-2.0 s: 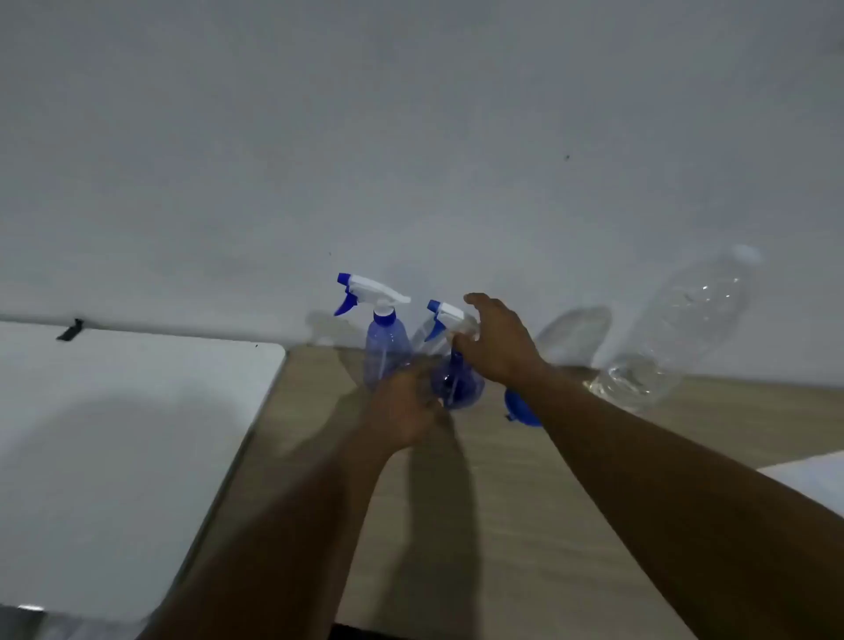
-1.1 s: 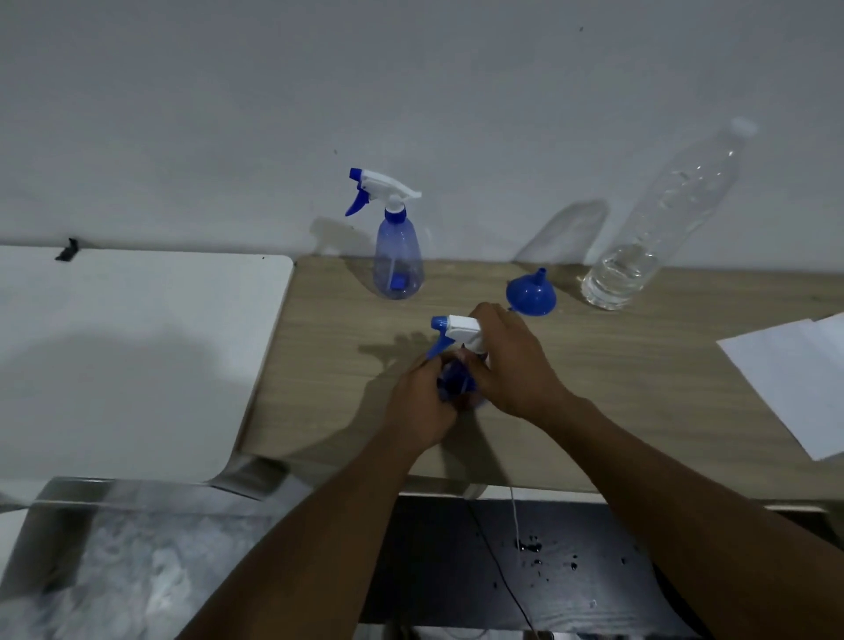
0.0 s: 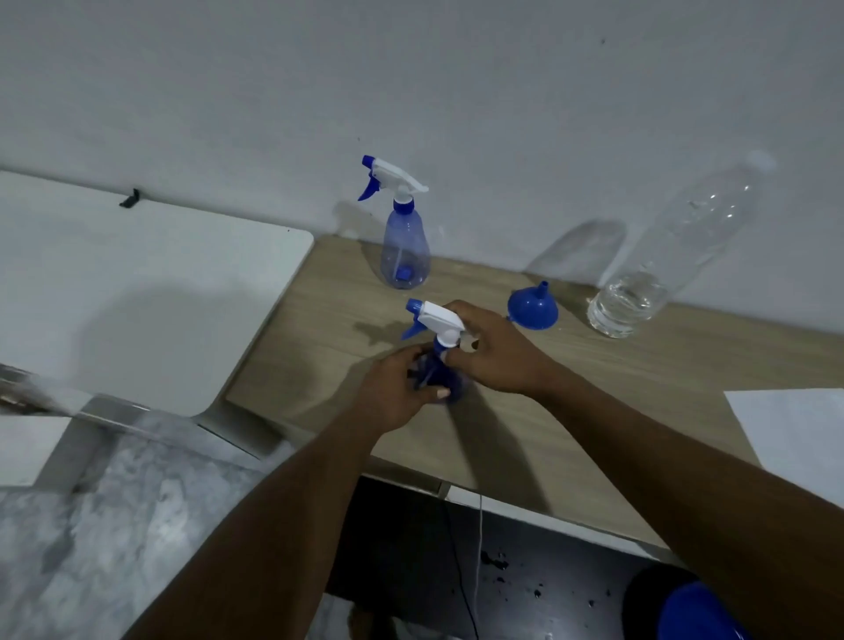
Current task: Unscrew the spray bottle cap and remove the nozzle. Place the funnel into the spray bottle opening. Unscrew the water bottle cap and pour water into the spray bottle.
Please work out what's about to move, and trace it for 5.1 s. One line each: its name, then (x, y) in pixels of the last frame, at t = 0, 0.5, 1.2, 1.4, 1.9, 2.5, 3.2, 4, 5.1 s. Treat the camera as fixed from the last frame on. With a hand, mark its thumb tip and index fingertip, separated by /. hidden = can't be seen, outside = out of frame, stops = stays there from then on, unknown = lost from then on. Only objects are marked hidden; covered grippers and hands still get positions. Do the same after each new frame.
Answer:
white spray nozzle with light blue trigger: (439, 321) (446, 304) (505, 356) (495, 361) (506, 360) stops
blue plastic funnel: (533, 306) (533, 306) (533, 306) (533, 306) (512, 308) (465, 279) (443, 312) (454, 321) (454, 321)
large clear water bottle: (677, 248) (677, 248) (677, 248) (677, 248) (677, 248) (677, 248) (677, 248) (677, 248) (659, 345)
small white bottle cap: (761, 161) (761, 161) (761, 161) (761, 161) (761, 161) (761, 161) (761, 161) (761, 161) (757, 262)
left hand: (445, 397)/(436, 354) (447, 398)/(440, 354) (448, 396)/(439, 349) (448, 394)/(441, 347) (443, 391)/(435, 344) (450, 388)/(440, 342) (447, 389)/(436, 349) (460, 428)/(447, 419) (708, 394)/(636, 323)
right hand: (446, 355)/(432, 326) (440, 335)/(447, 315) (502, 364)/(512, 374) (508, 351)/(536, 353) (504, 323)/(529, 291) (455, 270)/(468, 250) (437, 346)/(473, 318) (549, 386)/(577, 349) (730, 259)/(746, 255)

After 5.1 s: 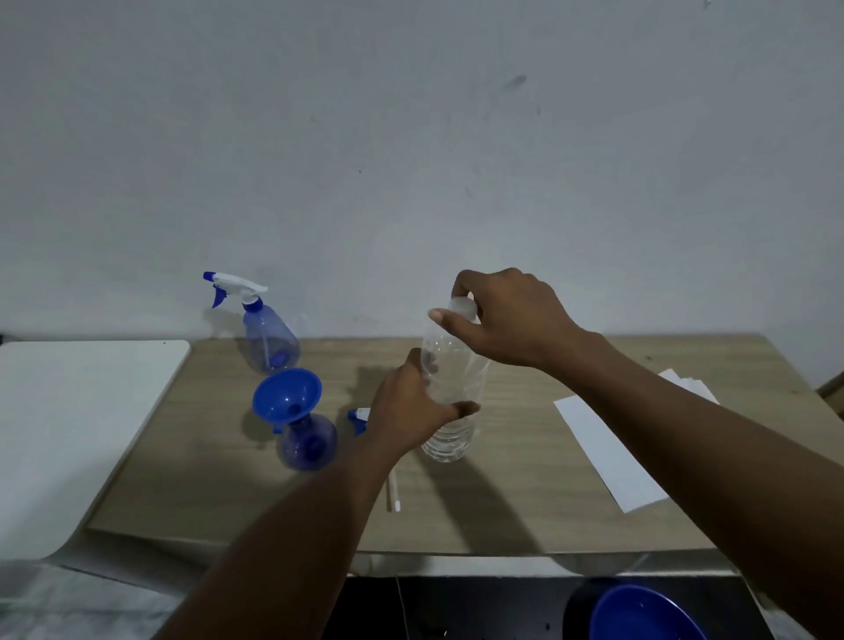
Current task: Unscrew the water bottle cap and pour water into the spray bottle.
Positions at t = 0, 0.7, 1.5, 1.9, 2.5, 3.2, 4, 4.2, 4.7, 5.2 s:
large clear water bottle: (454, 376) (452, 381) (451, 380) (450, 378) (418, 410) (431, 412) (432, 399) (432, 399) (433, 389) (427, 409)
small white bottle cap: (462, 306) (455, 316) (497, 454) stops
left hand: (482, 406)/(436, 362) (472, 416)/(431, 369) (463, 454)/(421, 381) (367, 480)/(350, 474) (307, 460)/(300, 429) (309, 458)/(304, 424) stops
right hand: (434, 309)/(461, 302) (453, 328)/(434, 317) (500, 441)/(495, 395) (418, 405)/(443, 368) (380, 438)/(391, 374) (398, 437)/(396, 371) (405, 422)/(394, 362) (407, 419)/(396, 361) (410, 410)/(398, 352) (401, 436)/(402, 368)

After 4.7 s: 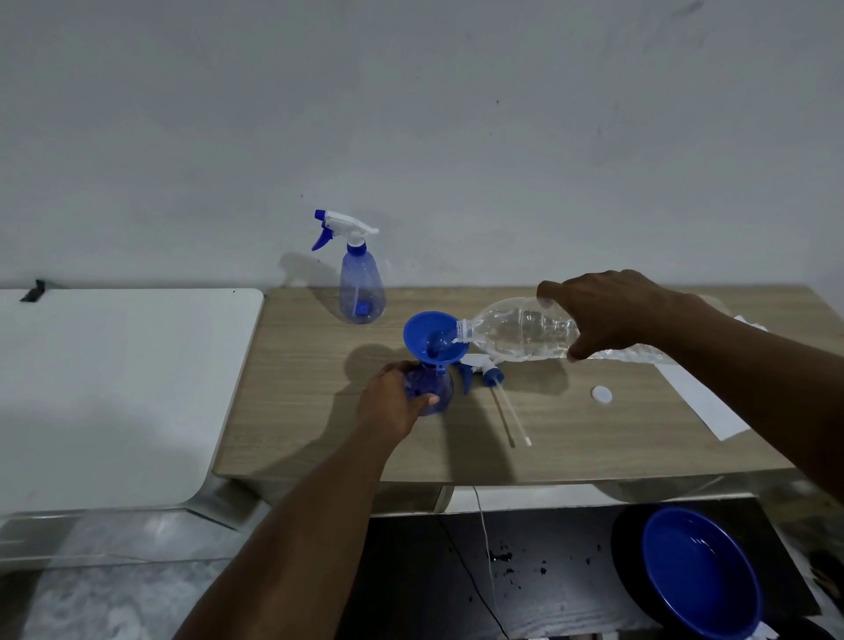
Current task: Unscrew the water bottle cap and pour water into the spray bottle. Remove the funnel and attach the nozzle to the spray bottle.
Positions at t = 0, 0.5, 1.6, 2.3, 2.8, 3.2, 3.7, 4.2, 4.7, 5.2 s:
round dark blue spray bottle: (429, 387) (428, 388) (428, 388) (403, 393) (374, 395) stops
white spray nozzle with light blue trigger: (477, 364) (477, 364) (477, 364) (477, 364) (477, 364) (466, 362) (455, 327) (370, 237) (362, 342) (363, 339)
blue plastic funnel: (435, 338) (435, 338) (435, 338) (448, 348) (435, 404) (432, 411) stops
large clear water bottle: (576, 331) (565, 351) (566, 314) stops
left hand: (436, 400)/(421, 368) (436, 401)/(423, 370) (432, 401)/(419, 370) (413, 413)/(398, 384) (381, 410)/(363, 380) (385, 408)/(370, 377) (387, 409)/(371, 375) (386, 407)/(369, 374) (383, 410)/(372, 375) (380, 411)/(370, 380)
right hand: (564, 350)/(545, 294) (550, 376)/(539, 312) (518, 362)/(562, 334) (442, 358)/(458, 329) (424, 425)/(459, 387) (469, 366)/(473, 347) (444, 338)/(454, 326) (352, 240)/(368, 225) (378, 373)/(360, 336) (366, 362)/(366, 324)

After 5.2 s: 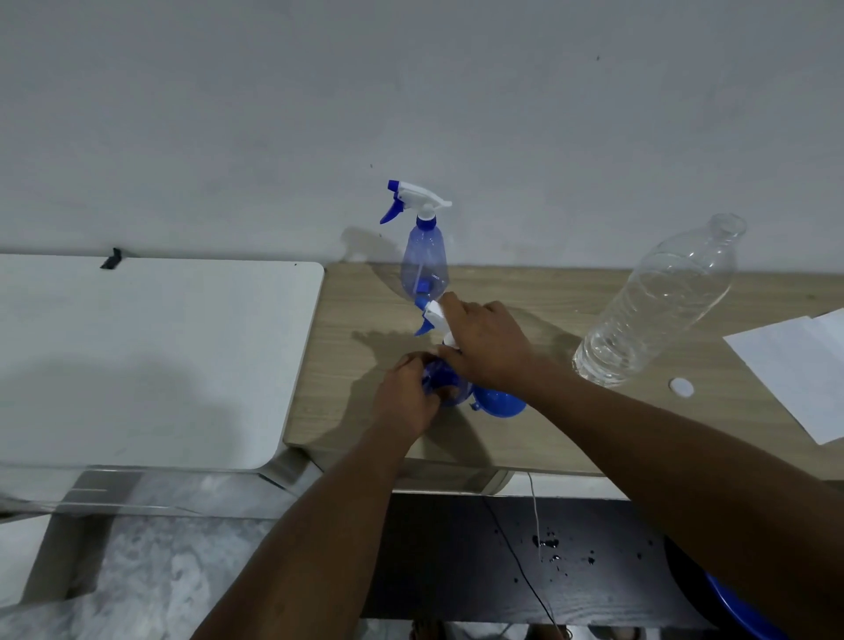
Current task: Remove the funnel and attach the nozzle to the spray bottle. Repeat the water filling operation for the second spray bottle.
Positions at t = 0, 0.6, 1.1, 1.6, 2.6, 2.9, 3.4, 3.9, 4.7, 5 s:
round dark blue spray bottle: (446, 377) (446, 379) (458, 375) (562, 449) (523, 415) (445, 316) (502, 275) stops
white spray nozzle with light blue trigger: (438, 317) (442, 315) (440, 300) (495, 360) (473, 327) (468, 240) (508, 221) stops
tall translucent blue spray bottle: (425, 261) (425, 261) (425, 261) (425, 261) (425, 261) (425, 261) (425, 261) (433, 263) (443, 345) (443, 350)
white spray nozzle with dark blue trigger: (418, 199) (418, 199) (418, 199) (418, 199) (418, 199) (418, 199) (418, 199) (418, 199) (427, 283) (429, 287)
left hand: (448, 392)/(437, 359) (448, 389)/(437, 362) (462, 380)/(445, 348) (349, 381)/(339, 366) (365, 368)/(361, 349) (379, 327)/(373, 307) (417, 296)/(411, 277) (444, 253)/(426, 232) (452, 342)/(434, 315) (455, 345)/(432, 316)
right hand: (439, 341)/(440, 302) (435, 343)/(447, 306) (432, 323)/(442, 304) (471, 374)/(479, 393) (461, 329)/(474, 339) (469, 257)/(474, 256) (513, 230)/(513, 226) (469, 201)/(476, 180) (437, 320)/(432, 284) (440, 324)/(433, 282)

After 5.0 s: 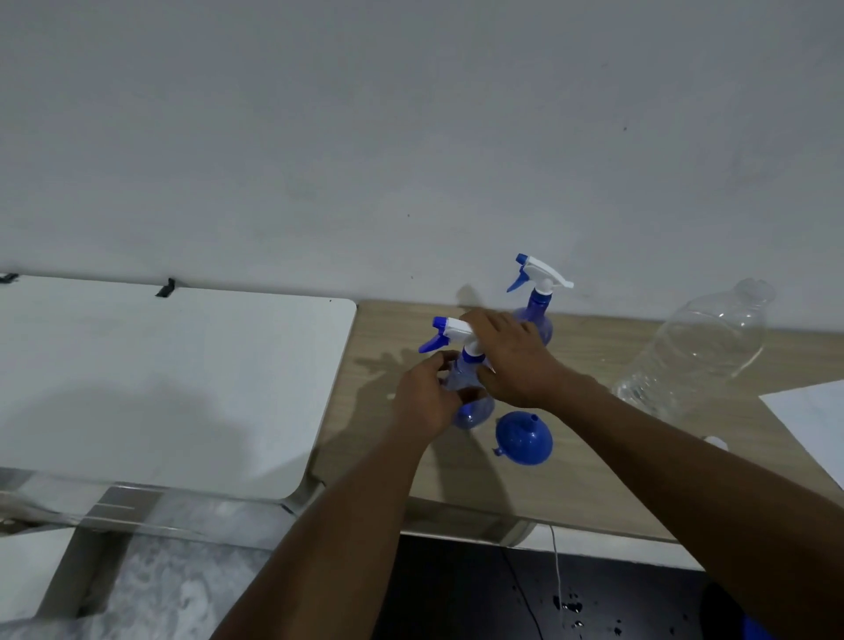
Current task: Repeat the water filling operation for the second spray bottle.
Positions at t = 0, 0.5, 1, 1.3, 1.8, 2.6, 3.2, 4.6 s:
white spray nozzle with dark blue trigger: (458, 331) (464, 335) (466, 336) (466, 337) (492, 265) (522, 368) (538, 392) (538, 392)
blue plastic funnel: (524, 438) (524, 438) (524, 438) (524, 438) (524, 438) (524, 438) (519, 439) (475, 342)
left hand: (480, 388)/(459, 359) (491, 395)/(465, 363) (488, 398)/(465, 366) (488, 399)/(461, 363) (490, 401)/(468, 364) (489, 408)/(462, 370) (488, 411)/(462, 371) (484, 410)/(459, 378)
right hand: (467, 368)/(462, 327) (463, 368)/(472, 328) (474, 370)/(464, 338) (475, 325)/(462, 333) (505, 238)/(489, 257) (514, 369)/(523, 369) (508, 445)/(510, 409) (473, 372)/(503, 343)

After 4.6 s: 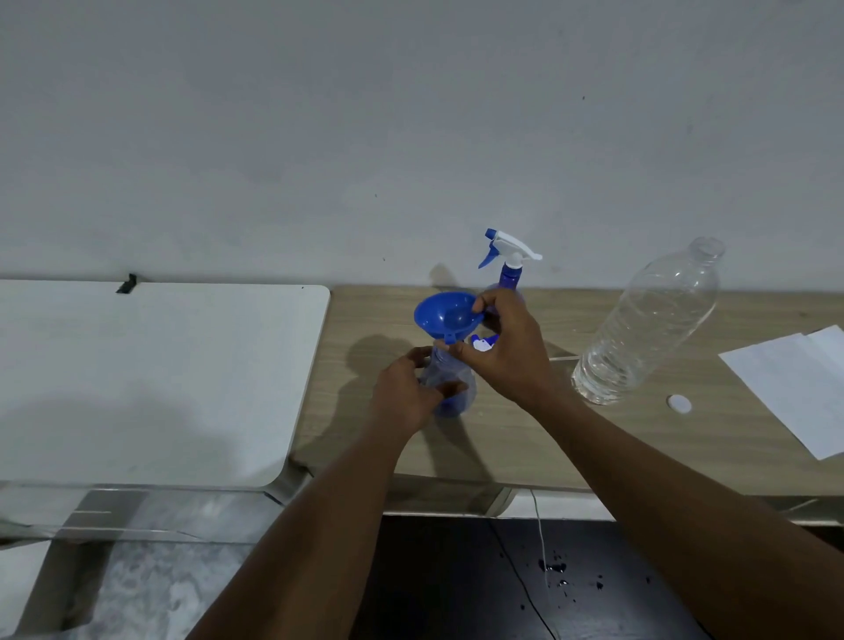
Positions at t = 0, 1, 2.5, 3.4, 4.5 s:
tall translucent blue spray bottle: (448, 381) (483, 384) stops
blue plastic funnel: (448, 317) (496, 324) stops
large clear water bottle: (649, 322) (649, 322) (659, 353) (659, 332) (657, 321)
left hand: (461, 383)/(435, 354) (502, 387)/(472, 355) stops
right hand: (447, 346)/(474, 314) (600, 346)/(657, 350) (606, 370)/(605, 297) (615, 353)/(599, 282) (620, 348)/(602, 277)

